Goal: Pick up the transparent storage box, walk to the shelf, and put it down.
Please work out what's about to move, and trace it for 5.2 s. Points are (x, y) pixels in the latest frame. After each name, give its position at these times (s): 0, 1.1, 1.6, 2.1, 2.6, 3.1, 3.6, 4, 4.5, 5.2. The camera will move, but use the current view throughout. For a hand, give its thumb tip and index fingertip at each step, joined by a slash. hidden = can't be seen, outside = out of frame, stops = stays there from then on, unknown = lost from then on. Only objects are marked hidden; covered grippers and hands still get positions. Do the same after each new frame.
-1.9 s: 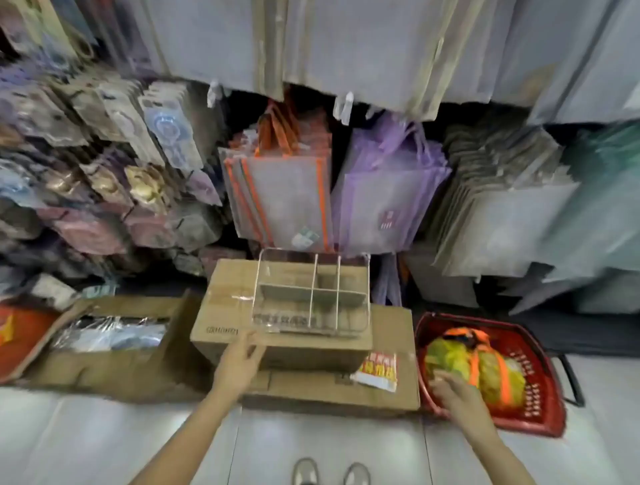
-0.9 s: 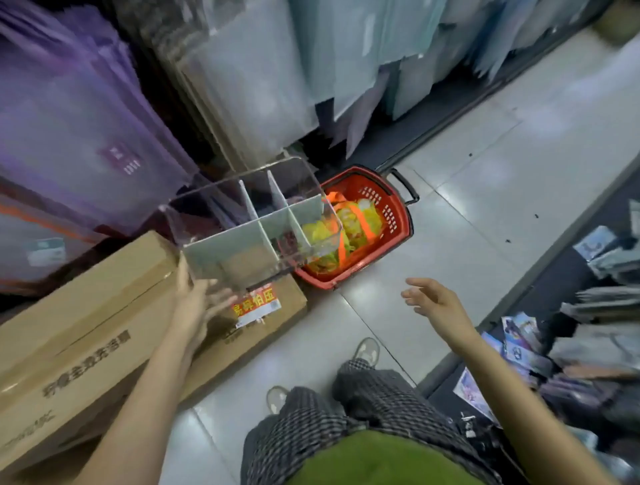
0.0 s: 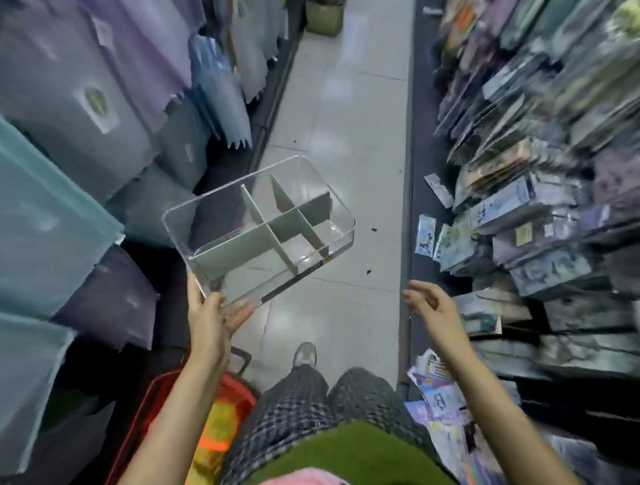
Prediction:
transparent storage box with green dividers: (262, 235) outside outside outside outside outside outside outside outside outside
left hand: (222, 301)/(202, 263) outside outside outside outside outside outside outside outside outside
right hand: (409, 294)/(405, 285) outside outside outside outside outside outside outside outside outside

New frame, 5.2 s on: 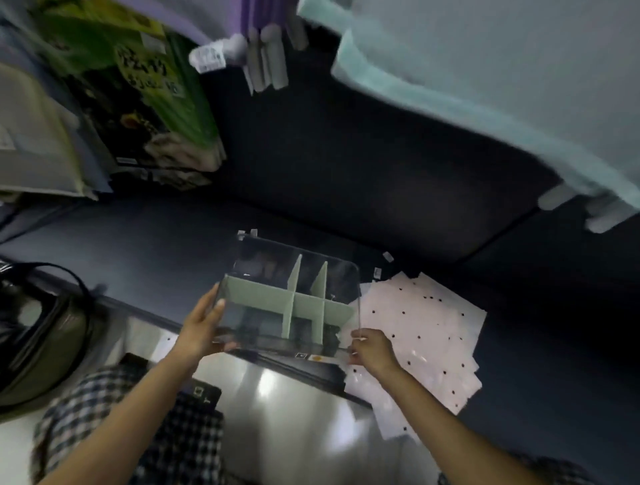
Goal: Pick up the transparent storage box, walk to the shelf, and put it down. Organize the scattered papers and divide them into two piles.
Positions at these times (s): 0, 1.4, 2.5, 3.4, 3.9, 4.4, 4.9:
transparent storage box with green dividers: (290, 300) (276, 295) (326, 307) stops
large pink polka-dot bag: hidden (415, 354) (491, 376) (371, 341) (359, 335) hidden hidden
large pink polka-dot bag: hidden hidden hidden (495, 375) (485, 375) (376, 344) (371, 339)
left hand: (226, 299)/(221, 281) (325, 339)/(311, 329) (367, 341)/(352, 317) (368, 334)/(371, 312) (359, 360)/(358, 325) (374, 349)/(372, 316) (340, 347)/(345, 324)
right hand: (355, 347)/(349, 341) (349, 356)/(344, 336) (492, 385)/(486, 382) (475, 378)/(496, 365) (461, 358)/(461, 344) (400, 342)/(404, 327) (478, 388)/(489, 366)

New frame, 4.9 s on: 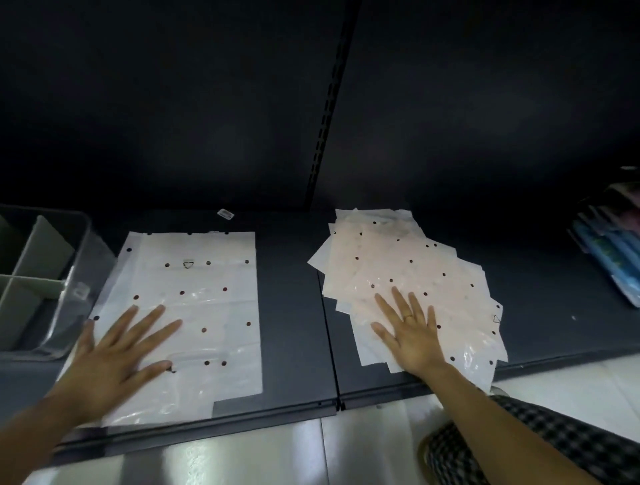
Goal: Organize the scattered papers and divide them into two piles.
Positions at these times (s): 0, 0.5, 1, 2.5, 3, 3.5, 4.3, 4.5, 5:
small pink polka-dot bag: (405, 295) (410, 300) (308, 320) (299, 332) stops
large pink polka-dot bag: hidden hidden (421, 299) hidden (157, 323) hidden hidden hidden hidden
large pink polka-dot bag: hidden hidden hidden (410, 292) (383, 318) (204, 343) (143, 332) (143, 332) hidden
large pink polka-dot bag: hidden hidden hidden hidden hidden (400, 289) (338, 336) (289, 349) (161, 336)
left hand: (165, 361)/(174, 322) (209, 366)/(218, 321) (256, 364)/(264, 311) unknown
right hand: (377, 324)/(380, 293) (424, 299)/(420, 301) (277, 309)/(275, 319) (399, 312)/(403, 298) (341, 282)/(330, 292) (379, 306)/(390, 281) (313, 280)/(309, 289) (291, 293)/(286, 296) (409, 318)/(413, 303)

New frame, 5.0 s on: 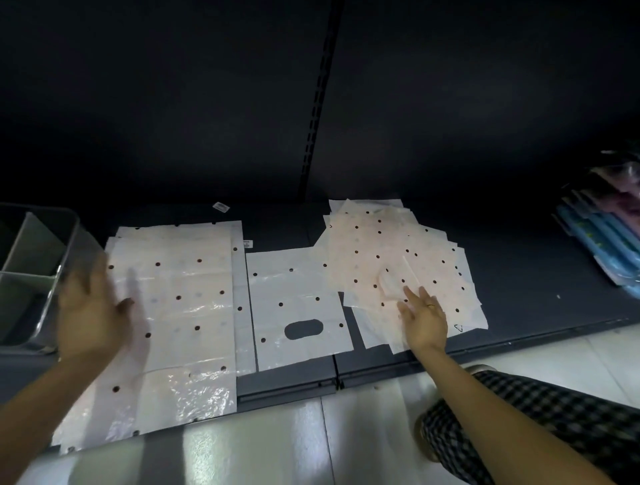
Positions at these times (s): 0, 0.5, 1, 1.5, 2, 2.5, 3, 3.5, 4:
small pink polka-dot bag: (405, 285) (307, 285) (291, 298) (291, 298) hidden hidden hidden hidden hidden
small pink polka-dot bag: hidden hidden (386, 278) (379, 279) (308, 309) (294, 302) stops
large pink polka-dot bag: hidden hidden hidden hidden hidden (400, 280) (300, 307) (170, 325) (167, 317)
large pink polka-dot bag: hidden hidden hidden hidden hidden hidden hidden (393, 275) (367, 277)
left hand: (126, 299)/(106, 257) (241, 324)/(227, 285) (268, 356)/(279, 313) (291, 338)/(292, 304) (277, 301)/(276, 279) (254, 284)/(256, 274) (305, 303)/(277, 246) (148, 309)/(115, 254) (253, 305)/(258, 289)
right hand: (403, 302)/(406, 288) (312, 315)/(296, 299) (380, 292)/(397, 270) (364, 272)/(364, 282) (354, 287)/(357, 276) (397, 286)/(398, 291) (289, 264)/(280, 275) (389, 291)/(394, 280) (345, 256)/(343, 271)

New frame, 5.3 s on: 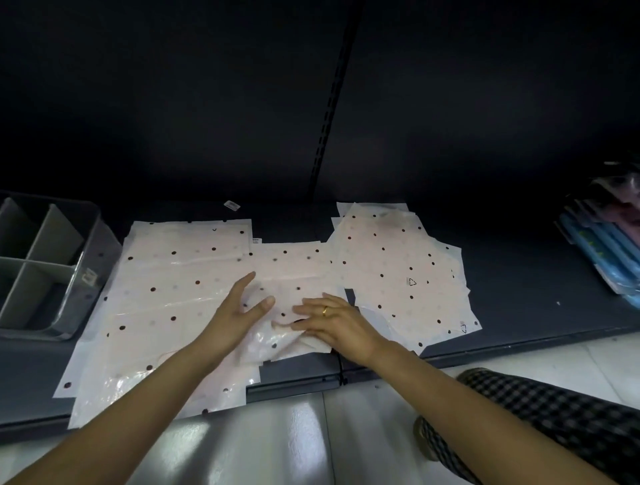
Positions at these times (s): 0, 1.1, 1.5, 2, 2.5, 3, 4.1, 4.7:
small pink polka-dot bag: (290, 318) (287, 287) (287, 287) hidden hidden hidden hidden hidden
small pink polka-dot bag: (405, 285) (369, 291) (357, 301) (301, 298) (300, 296) (300, 296) hidden hidden
small pink polka-dot bag: hidden hidden hidden (404, 289) (380, 286) (307, 312) (277, 346) (305, 297)
left hand: (273, 298)/(260, 270) (332, 310)/(322, 281) (336, 312)/(321, 274) (271, 300)/(271, 278) (302, 314)/(289, 285) (304, 293)/(306, 306) (296, 321)/(300, 312) (290, 337)/(276, 332)
right hand: (306, 333)/(294, 322) (348, 270)/(341, 276) (368, 303)/(362, 292) (389, 315)/(405, 296) (387, 297)/(377, 280) (308, 312)/(293, 304) (299, 313)/(302, 322) (357, 290)/(370, 264)

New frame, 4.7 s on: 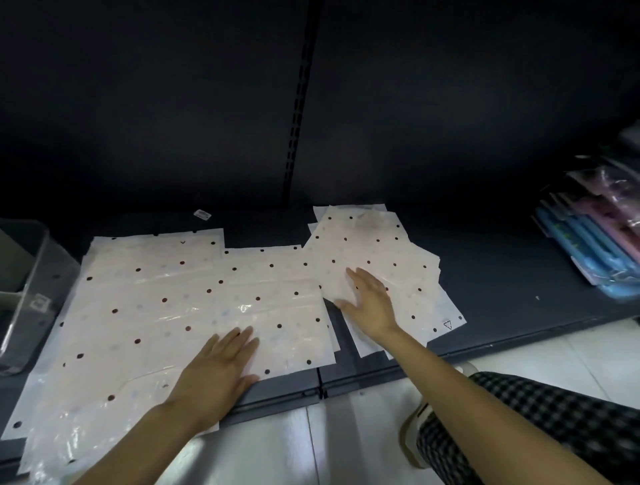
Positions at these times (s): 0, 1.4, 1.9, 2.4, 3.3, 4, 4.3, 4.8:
large pink polka-dot bag: (375, 275) (149, 344) (142, 343) (142, 343) hidden hidden hidden hidden
large pink polka-dot bag: hidden (379, 277) (381, 282) (339, 287) (153, 333) (137, 336) stops
small pink polka-dot bag: hidden hidden hidden hidden (377, 284) (286, 312) (273, 311) (273, 311)
left hand: (263, 355)/(252, 348) (98, 329)/(72, 281) (182, 355)/(161, 308) (284, 331)/(289, 319) (130, 350)/(126, 337) (199, 353)/(193, 318) (241, 363)/(233, 343) (248, 369)/(231, 386)
right hand: (336, 298)/(349, 269) (384, 305)/(389, 292) (390, 298)/(390, 298) (327, 279)/(324, 277) (400, 289)/(403, 290) (302, 316)/(306, 312) (393, 306)/(398, 300) (399, 301)/(396, 304)

